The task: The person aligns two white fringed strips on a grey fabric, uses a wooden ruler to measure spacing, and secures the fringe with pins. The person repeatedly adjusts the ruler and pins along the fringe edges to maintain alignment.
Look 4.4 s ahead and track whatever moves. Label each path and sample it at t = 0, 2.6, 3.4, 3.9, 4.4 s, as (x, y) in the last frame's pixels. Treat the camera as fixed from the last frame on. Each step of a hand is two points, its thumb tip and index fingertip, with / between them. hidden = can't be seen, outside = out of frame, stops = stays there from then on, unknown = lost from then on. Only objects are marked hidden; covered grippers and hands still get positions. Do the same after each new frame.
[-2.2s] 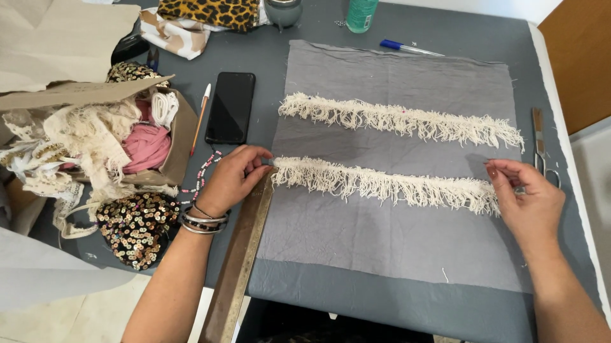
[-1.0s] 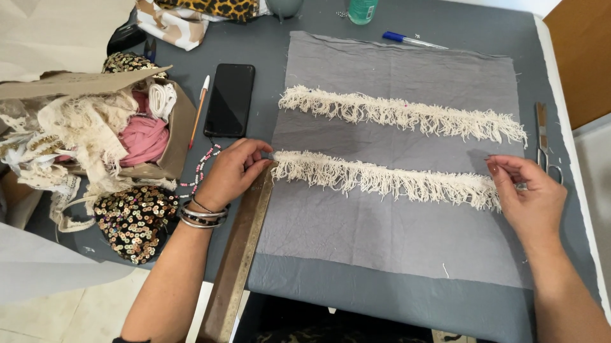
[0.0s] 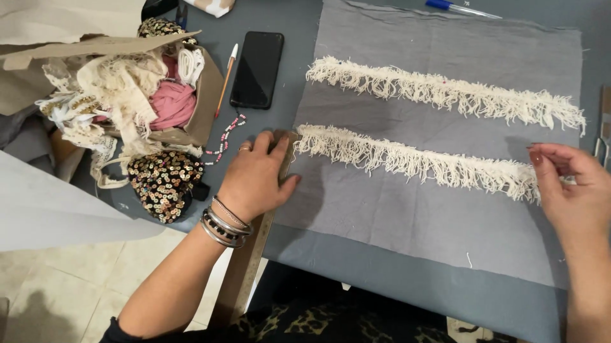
wooden ruler: (250, 243) (261, 225) (266, 220) (268, 219) (264, 216)
left hand: (296, 178)/(288, 137) (287, 165)/(286, 127) (282, 167)/(287, 118) (286, 171)/(285, 112) (283, 155)/(278, 147)

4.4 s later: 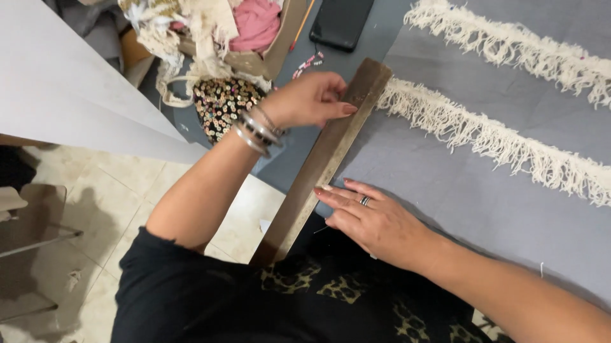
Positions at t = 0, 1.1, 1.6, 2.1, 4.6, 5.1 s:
wooden ruler: (315, 171) (118, 171) (150, 154) (183, 176) (324, 93) (333, 93)
right hand: (330, 229)/(331, 223) (345, 202)/(335, 206) (341, 201)/(332, 203) (338, 215)/(332, 212) unknown

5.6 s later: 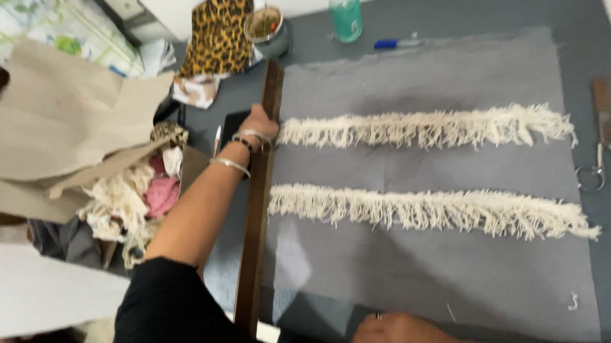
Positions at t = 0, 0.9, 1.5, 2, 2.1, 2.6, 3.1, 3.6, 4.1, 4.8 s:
wooden ruler: (256, 205) (185, 294) (229, 312) (229, 306) (229, 308) (233, 305) (230, 306) (229, 309) (229, 306) (230, 302)
left hand: (273, 126)/(260, 113) (200, 221)/(190, 209) (246, 266)/(232, 254) (246, 266)/(232, 255) (246, 266)/(232, 258) (246, 272)/(231, 260) (244, 273)/(229, 265) (244, 275)/(229, 263) (244, 274)/(229, 263) (240, 278)/(229, 266)

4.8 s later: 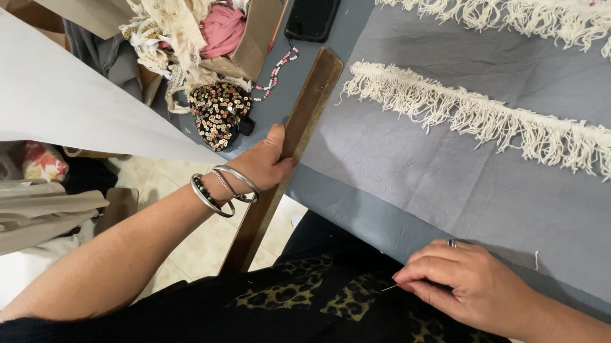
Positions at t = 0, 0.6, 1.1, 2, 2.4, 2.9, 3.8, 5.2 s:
thin metal pin: (390, 288) (390, 288) (388, 285) hidden hidden (304, 122) hidden (343, 64)
left hand: (294, 160)/(284, 145) (295, 165)/(279, 151) (294, 164)/(285, 112) (299, 162)/(284, 117) (296, 161)/(282, 121) (294, 110)/(303, 91) (327, 79)/(330, 61) (342, 83)/(342, 69)
right hand: (405, 286)/(396, 280) (406, 284)/(396, 280) (404, 282)/(396, 279) (393, 258)/(383, 251) (306, 127)/(314, 122) (312, 119)/(320, 119) (364, 59)/(363, 54) (359, 72)/(352, 66)

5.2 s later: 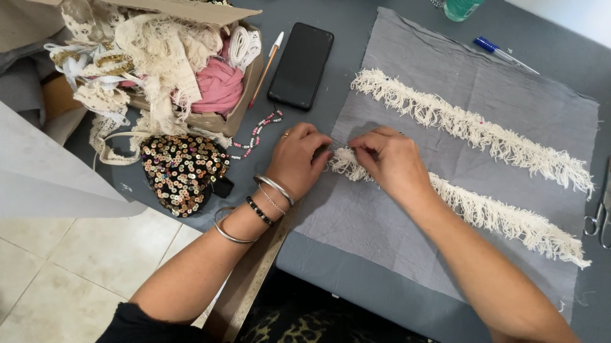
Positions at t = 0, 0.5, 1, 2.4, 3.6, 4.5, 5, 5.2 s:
left hand: (326, 156)/(328, 143) (325, 151)/(333, 145) (322, 152)/(328, 145) (336, 143)/(331, 142) (335, 144)/(332, 140) (330, 146)/(332, 138) stops
right hand: (357, 153)/(349, 147) (355, 151)/(348, 147) (373, 149)/(366, 139) (368, 165)/(368, 160) (356, 175)/(352, 166) (362, 164)/(351, 151) (359, 167)/(350, 157) (358, 167)/(349, 157)

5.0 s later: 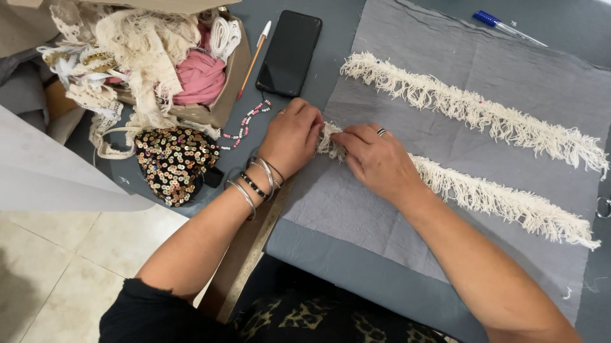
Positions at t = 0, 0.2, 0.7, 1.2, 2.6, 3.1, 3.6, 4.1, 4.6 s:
wooden ruler: (248, 238) (248, 238) (248, 238) (246, 241) (273, 150) (251, 177) stops
left hand: (319, 127)/(318, 124) (320, 128)/(316, 125) (317, 132)/(325, 128) (301, 155)/(320, 120) (342, 3)/(333, 11) (317, 125)/(313, 123) (319, 122)/(311, 121) (321, 140)/(324, 137) (316, 148)/(326, 137)
right hand: (348, 151)/(338, 142) (346, 151)/(337, 141) (345, 153)/(336, 143) (344, 152)/(336, 141) (353, 147)/(338, 134) (344, 154)/(338, 141) (345, 153)/(337, 139) (344, 154)/(338, 140) (365, 138)/(351, 127)

